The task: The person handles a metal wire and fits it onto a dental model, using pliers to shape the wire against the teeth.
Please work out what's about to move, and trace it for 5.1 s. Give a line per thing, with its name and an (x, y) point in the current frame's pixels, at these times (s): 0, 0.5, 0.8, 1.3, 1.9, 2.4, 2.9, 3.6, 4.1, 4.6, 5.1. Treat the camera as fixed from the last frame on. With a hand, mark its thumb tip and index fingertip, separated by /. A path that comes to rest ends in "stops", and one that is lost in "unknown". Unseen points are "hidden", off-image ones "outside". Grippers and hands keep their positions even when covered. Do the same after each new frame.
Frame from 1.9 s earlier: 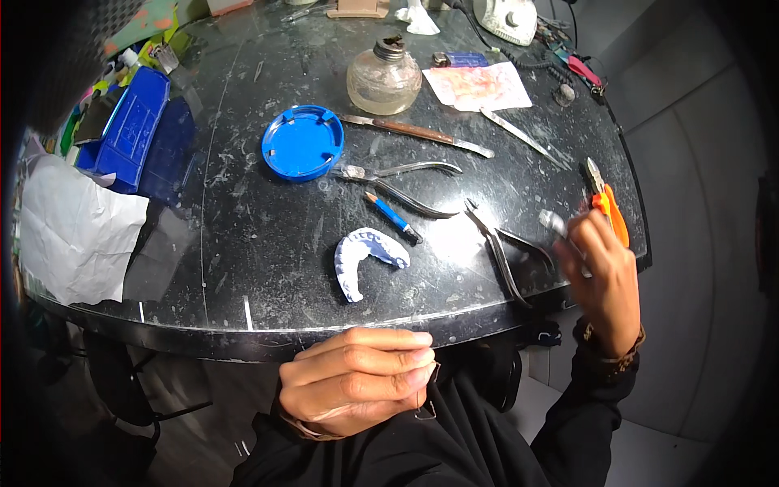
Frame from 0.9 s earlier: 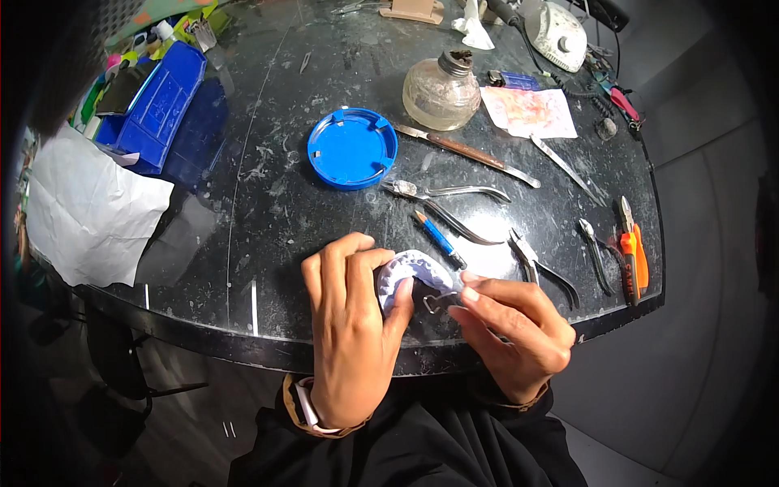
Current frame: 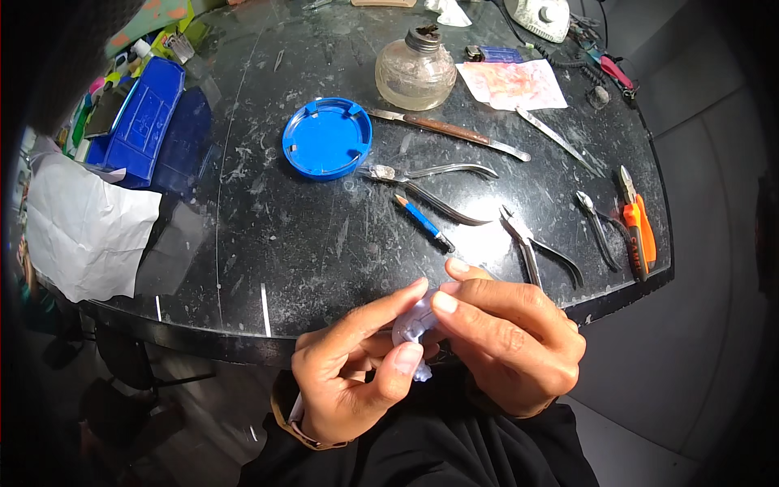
pale blue dental model: (414, 326) (418, 319) (414, 322) (410, 338) (413, 360) (415, 352) (409, 348) (407, 345) (409, 353) (417, 370) (415, 367)
bent metal wire: (414, 329) (418, 319) (416, 320) (413, 339) (415, 368) (416, 351) (411, 351) (411, 350) (413, 362) (420, 379) (418, 375)
left hand: (412, 352)/(406, 284) (389, 366)/(386, 307) (386, 379)/(376, 312) (390, 388)/(375, 343) (400, 392)/(388, 366) (395, 380)/(378, 364) (399, 383)/(384, 372) (388, 379)/(382, 361) (400, 385)/(388, 359) (402, 402)/(389, 386) (413, 403)/(397, 376)
right hand: (445, 319)/(446, 287) (432, 334)/(521, 265) (420, 338)/(513, 276) (428, 352)/(507, 319) (427, 376)/(533, 355) (434, 363)/(541, 335) (434, 354)/(536, 316) (428, 352)/(536, 315) (420, 366)/(569, 327) (439, 391)/(565, 362) (440, 379)/(507, 352)

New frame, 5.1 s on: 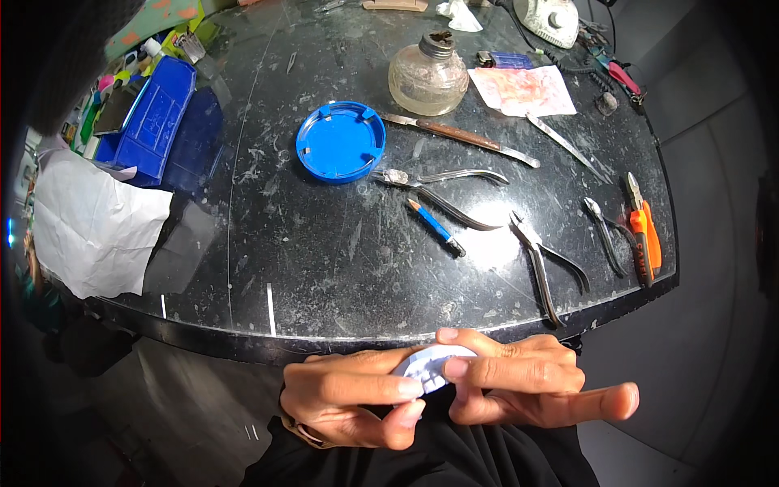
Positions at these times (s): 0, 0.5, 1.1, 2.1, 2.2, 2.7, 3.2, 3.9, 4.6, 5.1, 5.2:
pale blue dental model: (428, 366) (416, 348) (423, 384) (417, 381) (416, 379) (423, 380) (418, 389) (405, 393) (397, 395) (403, 394) (402, 390)
bent metal wire: (431, 375) (416, 349) hidden hidden hidden hidden hidden (423, 417) (420, 415) (430, 413) (417, 410)
left hand: (423, 403)/(410, 376) (389, 373)/(404, 308) (397, 392)/(417, 338) (414, 444)/(391, 317) (417, 442)/(390, 317) (423, 441)/(384, 324) (423, 441)/(393, 342) (420, 460)/(391, 368) (406, 461)/(405, 374) (404, 460)/(411, 367) (399, 453)/(408, 348)
right hand: (451, 380)/(518, 353) (450, 373)/(503, 350) (452, 396)/(651, 345) (440, 412)/(549, 400) (436, 411)/(542, 402) (448, 410)/(649, 350) (448, 407)/(646, 357) (441, 396)/(657, 360) (425, 404)/(659, 379) (429, 422)/(662, 350) (439, 424)/(680, 346)

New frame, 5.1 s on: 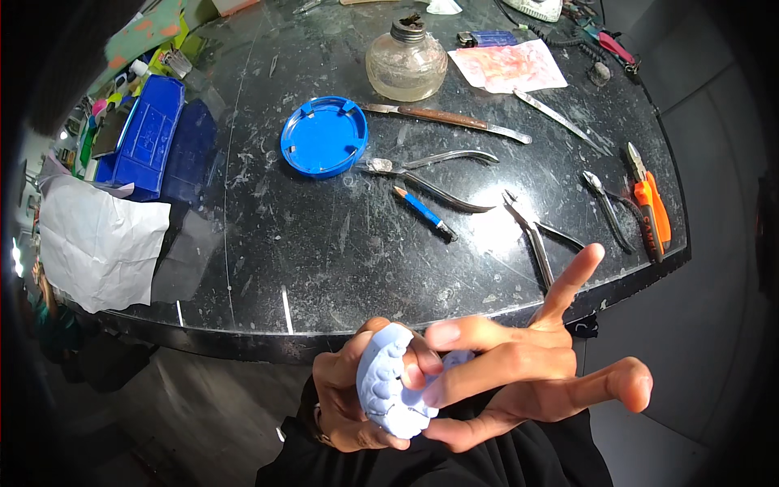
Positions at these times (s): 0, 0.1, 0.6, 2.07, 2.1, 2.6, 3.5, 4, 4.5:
pale blue dental model: (392, 387) (391, 384) (424, 399) (426, 396) (423, 396) (415, 360) (408, 365) (398, 352) (390, 349)
bent metal wire: (409, 408) (407, 404) hidden hidden hidden (419, 366) (407, 363) (403, 350) (397, 348)
left hand: (398, 455)/(397, 359) (393, 448)/(394, 339) (411, 425)/(423, 314) (394, 399)/(446, 362) (395, 396)/(447, 369) (419, 393)/(385, 358) (398, 386)/(366, 366) (395, 379)/(371, 370) (410, 381)/(380, 369)
right hand: (421, 416)/(668, 338) (431, 418)/(689, 333) (436, 390)/(527, 318) (448, 378)/(551, 290) (450, 379)/(561, 293) (435, 360)/(649, 337) (429, 375)/(663, 325) (413, 357)/(599, 309) (408, 351)/(591, 303)

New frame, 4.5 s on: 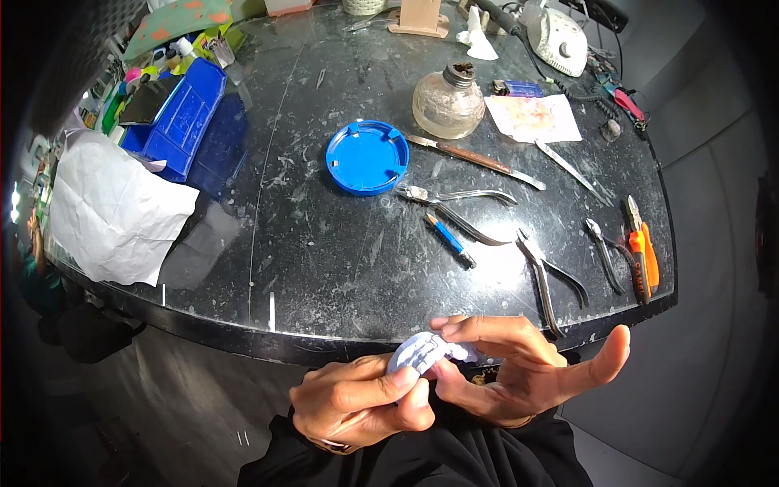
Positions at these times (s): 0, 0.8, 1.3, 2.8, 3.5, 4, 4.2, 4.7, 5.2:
pale blue dental model: (420, 353) (432, 366) (439, 366) (428, 379) (441, 399) (408, 389) (407, 394) (407, 396) (403, 400)
bent metal wire: (422, 354) (429, 371) (439, 368) (436, 384) (431, 398) (426, 410) stops
left hand: (429, 385)/(408, 371) (434, 394)/(410, 386) (434, 391)/(418, 376) (405, 406)/(424, 351) (419, 422)/(424, 318) (407, 439)/(388, 300) (405, 439)/(388, 304) (410, 445)/(405, 336) (408, 442)/(389, 337)
right hand: (429, 359)/(591, 319) (473, 351)/(568, 240) (457, 369)/(491, 304) (458, 389)/(460, 374) (476, 391)/(476, 381) (453, 419)/(476, 405) (451, 416)/(474, 418) (429, 417)/(513, 407) (427, 410)/(531, 396)

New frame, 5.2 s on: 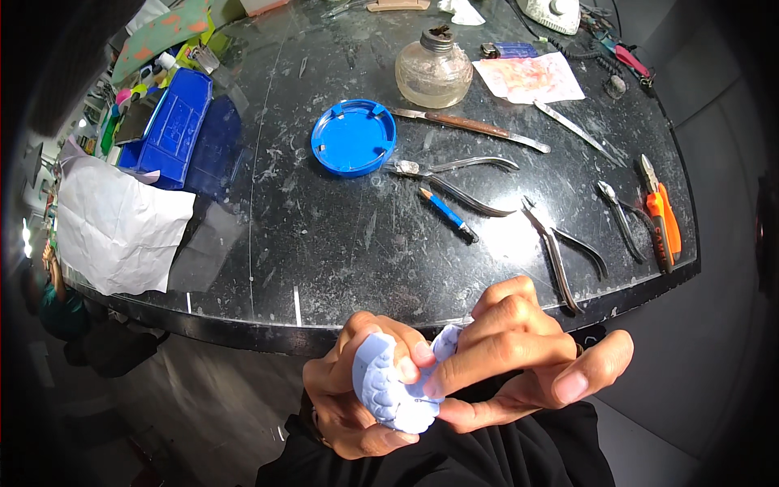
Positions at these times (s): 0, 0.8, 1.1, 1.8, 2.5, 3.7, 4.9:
pale blue dental model: (392, 392) (356, 271) (341, 238) stops
bent metal wire: (424, 402) (405, 386) (411, 383) (413, 392) (414, 399) (425, 433) (443, 427)
small dark-handled wire cutters: (620, 213) (620, 213) (620, 213) (620, 213) (650, 185) (498, 417) (490, 417)
left hand: (409, 435)/(376, 323) (358, 287)/(320, 237) (326, 271)/(293, 234) (440, 404)/(442, 394) (432, 421)/(431, 403) (446, 434)/(430, 434) (436, 420)/(440, 426)
right hand: (425, 401)/(533, 389) (424, 383)/(507, 374) (430, 386)/(508, 369) (496, 386)/(542, 364) (666, 212)/(656, 206) (491, 425)/(516, 396) (487, 421)/(515, 392)

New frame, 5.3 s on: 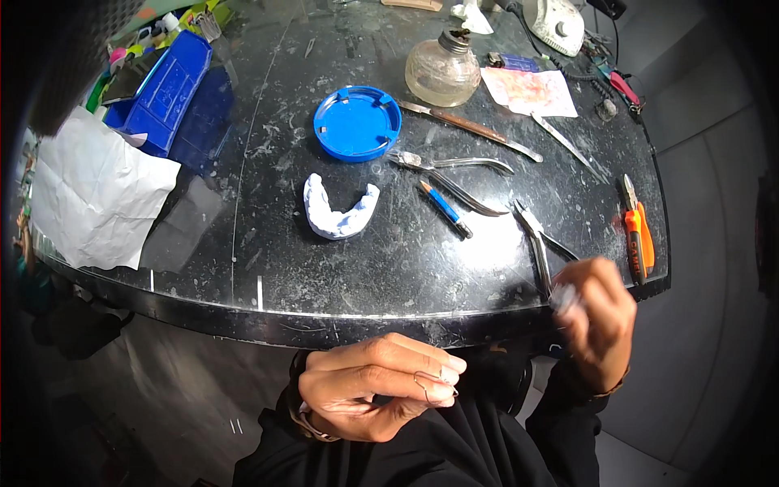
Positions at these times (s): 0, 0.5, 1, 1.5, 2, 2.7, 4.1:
pale blue dental model: (337, 222) (337, 222) (337, 222) (337, 222) (337, 222) (337, 222) (405, 318)
bent metal wire: (432, 384) (431, 336) (423, 316) (442, 316) (478, 341) (482, 333) (465, 351)
small dark-handled wire cutters: (567, 298) (600, 234) stops
left hand: (452, 391)/(436, 395) (440, 364)/(445, 353) (412, 349)/(443, 334) (367, 251)/(301, 181) (456, 368)/(439, 332) (446, 350)/(448, 335) (377, 351)/(348, 229)
right hand: (555, 306)/(571, 298) (576, 291)/(587, 274) (442, 352)/(448, 328) (476, 334)/(476, 307) (493, 346)/(533, 257) (495, 333)/(558, 213) (461, 367)/(613, 296)

